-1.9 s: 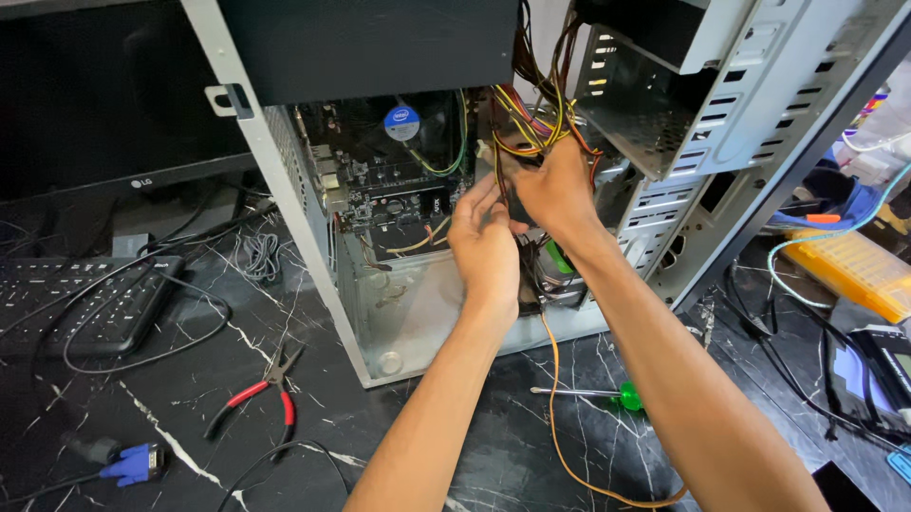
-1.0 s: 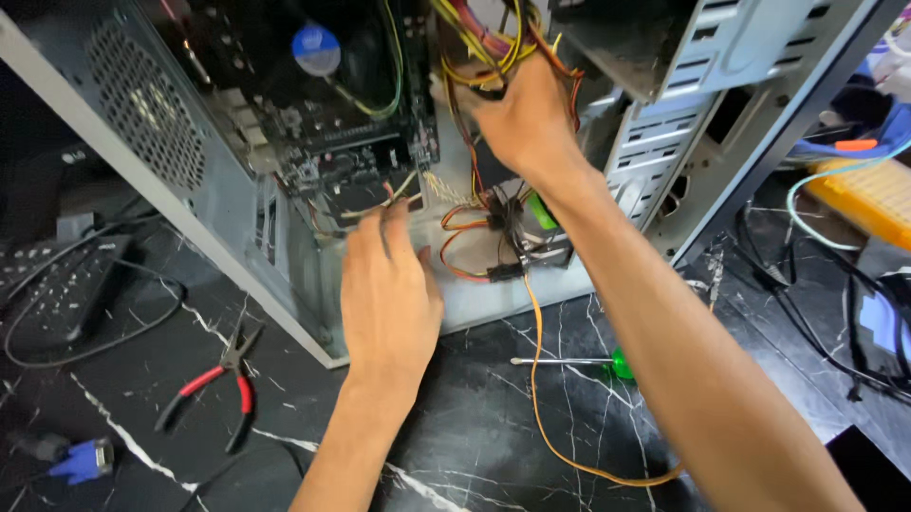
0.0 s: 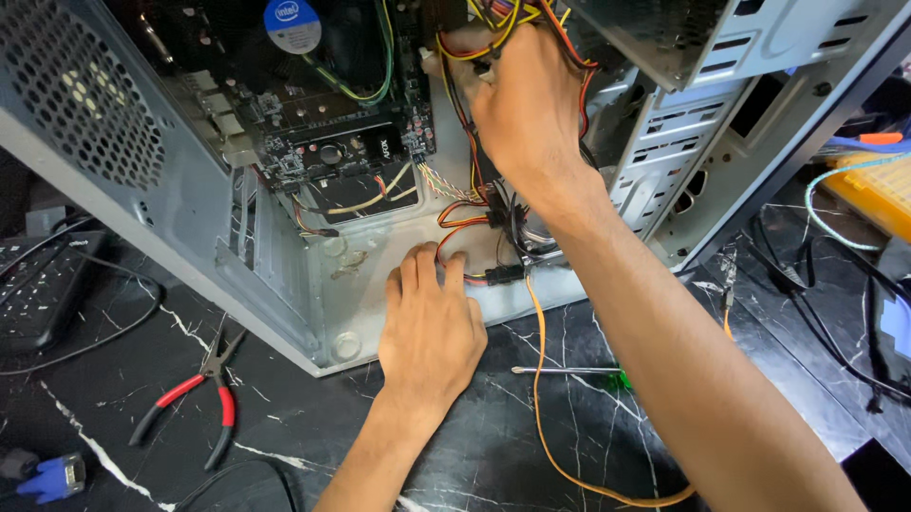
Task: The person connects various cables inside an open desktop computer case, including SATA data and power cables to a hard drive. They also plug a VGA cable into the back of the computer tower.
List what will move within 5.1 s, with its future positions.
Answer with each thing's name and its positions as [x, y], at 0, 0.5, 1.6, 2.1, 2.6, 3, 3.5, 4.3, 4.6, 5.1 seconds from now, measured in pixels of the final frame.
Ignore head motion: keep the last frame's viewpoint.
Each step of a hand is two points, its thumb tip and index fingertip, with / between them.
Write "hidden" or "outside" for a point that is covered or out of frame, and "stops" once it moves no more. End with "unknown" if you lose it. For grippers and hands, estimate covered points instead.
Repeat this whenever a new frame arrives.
black SATA cable: [522, 238] [528, 246] [574, 294] [564, 291] [613, 10] outside [566, 209] [472, 177] [479, 166] [494, 153]
left hand: [459, 299]/[457, 261] [466, 301]/[459, 264] [520, 238]/[500, 199] [503, 234]/[496, 227] [633, 56]/[594, 11] outside outside outside outside outside
right hand: [454, 69]/[443, 45] [437, 46]/[445, 43] [605, 194]/[593, 213] [544, 142]/[574, 149] [587, 25]/[587, 32] outside/[624, 23] [622, 42]/outside outside outside outside

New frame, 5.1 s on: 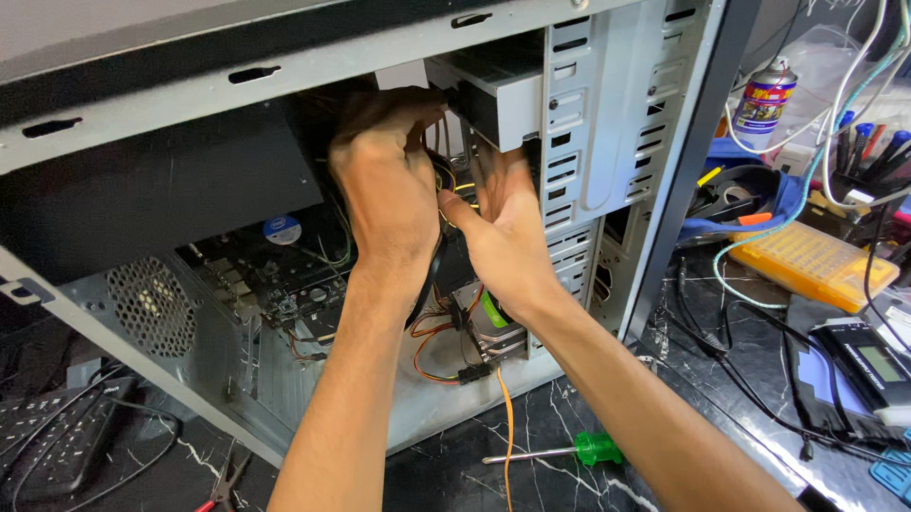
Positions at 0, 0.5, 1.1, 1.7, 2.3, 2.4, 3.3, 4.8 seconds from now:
black SATA cable: [426, 290] [422, 291] [425, 291] [421, 275] [423, 276] [421, 287] [434, 283] [449, 290]
left hand: [398, 150]/[411, 167] [407, 152]/[428, 128] [394, 166]/[421, 127] [394, 162]/[435, 110] [397, 164]/[419, 123] [402, 167]/[397, 151] [403, 152]/[433, 106] [410, 144]/[433, 110]
right hand: [439, 191]/[488, 115] [439, 194]/[460, 135] [722, 118]/[772, 85] [722, 69]/[705, 67] [721, 72]/[708, 63] [715, 87]/[716, 69] [718, 83]/[737, 54] [714, 84]/[731, 56]

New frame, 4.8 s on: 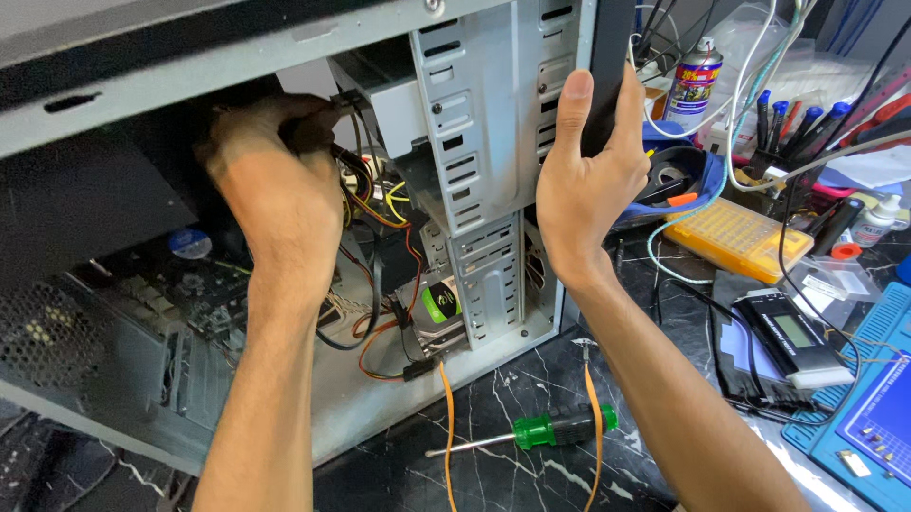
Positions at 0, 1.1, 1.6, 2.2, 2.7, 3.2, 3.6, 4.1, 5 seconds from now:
black SATA cable: [376, 292] [327, 348] stops
orange SATA cable: [448, 469] outside outside outside outside [427, 490] [435, 460] [440, 450] [448, 448]
left hand: [314, 149]/[334, 113] [451, 395]/[441, 392] [376, 474]/[421, 437] outside/[379, 492] [335, 437]/[340, 394] [328, 381]/[334, 381] [365, 383]/[357, 379] [371, 388]/[367, 385] [351, 384]/[361, 377]
right hand: [588, 83]/[611, 52] [562, 390]/[576, 364] [557, 445]/[585, 412] outside/[536, 472] [394, 404]/[394, 390] [325, 274]/[332, 275] [302, 260]/[324, 271] [308, 254]/[315, 254] [302, 251]/[312, 252]

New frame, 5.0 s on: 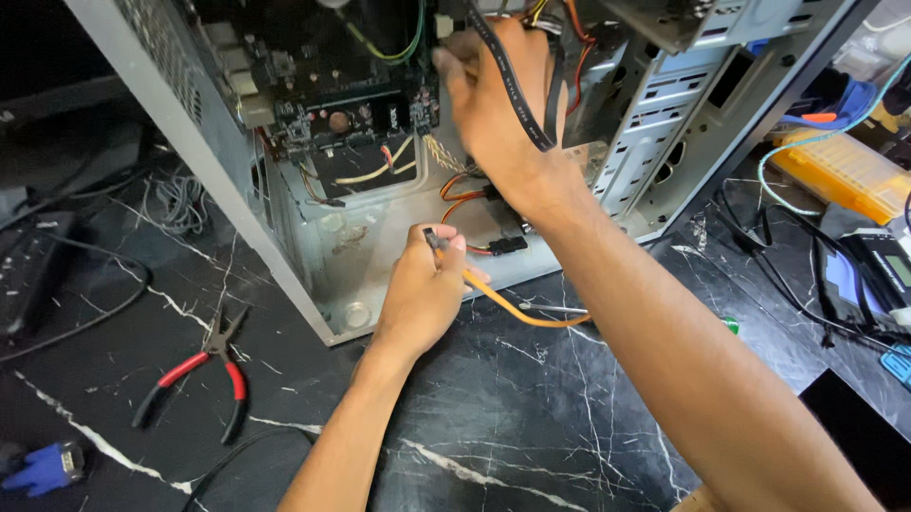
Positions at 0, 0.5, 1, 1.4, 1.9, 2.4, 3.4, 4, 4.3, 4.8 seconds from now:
orange SATA cable: [567, 323] [570, 327] [524, 334] [520, 314] [550, 273] [513, 262] [510, 249] [501, 251] [502, 245] [500, 235]
left hand: [456, 240]/[456, 239] [459, 245]/[460, 243] [429, 206]/[427, 215] [482, 218]/[481, 217] [489, 226]/[481, 205] [478, 206]/[487, 188] [484, 206]/[491, 185] [483, 202]/[492, 195] [469, 208]/[492, 194] [473, 199]/[492, 188]
right hand: [440, 52]/[448, 59] [456, 53]/[471, 84] [561, 238]/[556, 188] [625, 240]/[611, 229] [581, 246]/[572, 233] [530, 197]/[546, 178] [547, 200]/[583, 204] [541, 202]/[569, 191] [529, 214]/[572, 197] [536, 232]/[572, 191]

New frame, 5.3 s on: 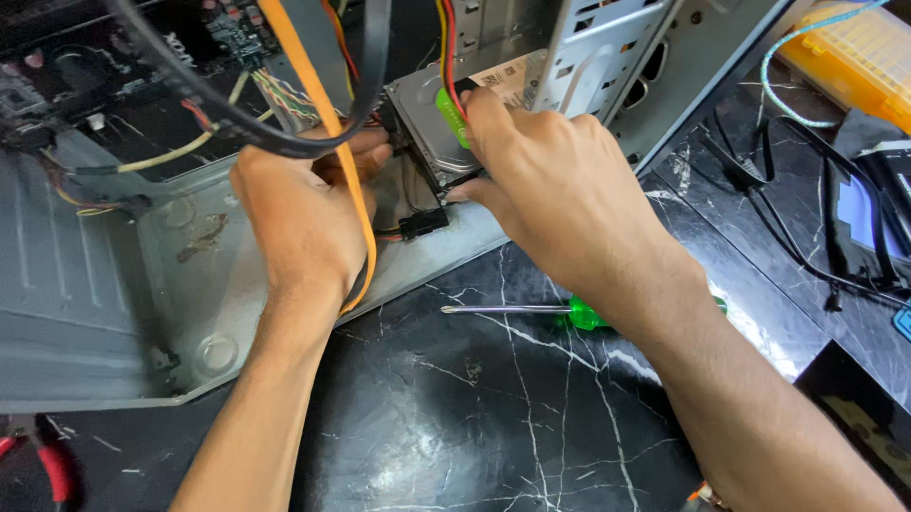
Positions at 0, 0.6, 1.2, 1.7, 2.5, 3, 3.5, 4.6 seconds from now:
orange SATA cable: [367, 235] [371, 241] [379, 247] [339, 210] stops
black SATA cable: outside outside outside outside [250, 475] [558, 471] [700, 293] [627, 355]
left hand: [358, 171]/[381, 131] [359, 181]/[393, 143] [345, 306]/[321, 275] [315, 326]/[282, 271] outside outside/[431, 506] [589, 370]/[564, 388] [433, 421]/[399, 370]
right hand: [458, 195]/[492, 137] [438, 197]/[495, 161] [466, 185]/[482, 156] [318, 449]/[338, 428] [333, 490]/[364, 487] [517, 400]/[556, 399] [597, 324]/[632, 246] [679, 246]/[728, 200]

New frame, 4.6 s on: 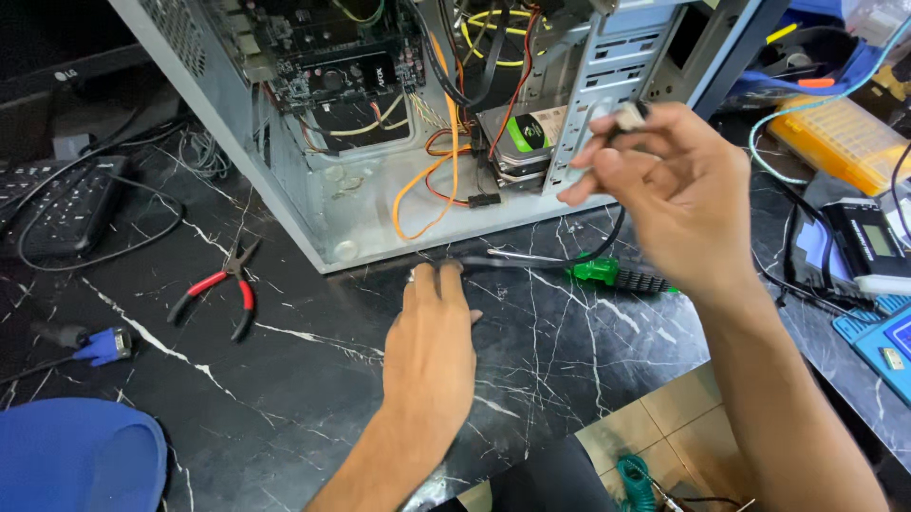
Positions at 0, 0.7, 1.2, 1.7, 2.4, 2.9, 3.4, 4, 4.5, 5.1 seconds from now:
black SATA cable: [591, 256] [507, 300] [519, 299] [495, 218] [535, 145] [540, 143] [549, 148] [530, 141] [530, 136] [504, 173]
left hand: [469, 318]/[455, 275] [424, 209]/[455, 220] [505, 178]/[521, 196] [423, 119]/[419, 65] [456, 87]/[462, 64] [462, 95]/[463, 61] [463, 92]/[468, 59] [468, 118]/[468, 69] [467, 119]/[465, 67] [461, 116]/[466, 71]
right hand: [597, 161]/[616, 141] [596, 359]/[568, 374] [489, 150]/[484, 150] [481, 49]/[471, 60] [437, 27]/[469, 47] [431, 32]/[473, 38] [438, 34]/[460, 30] [451, 43]/[487, 53] [446, 42]/[451, 3] [449, 61]/[451, 61]

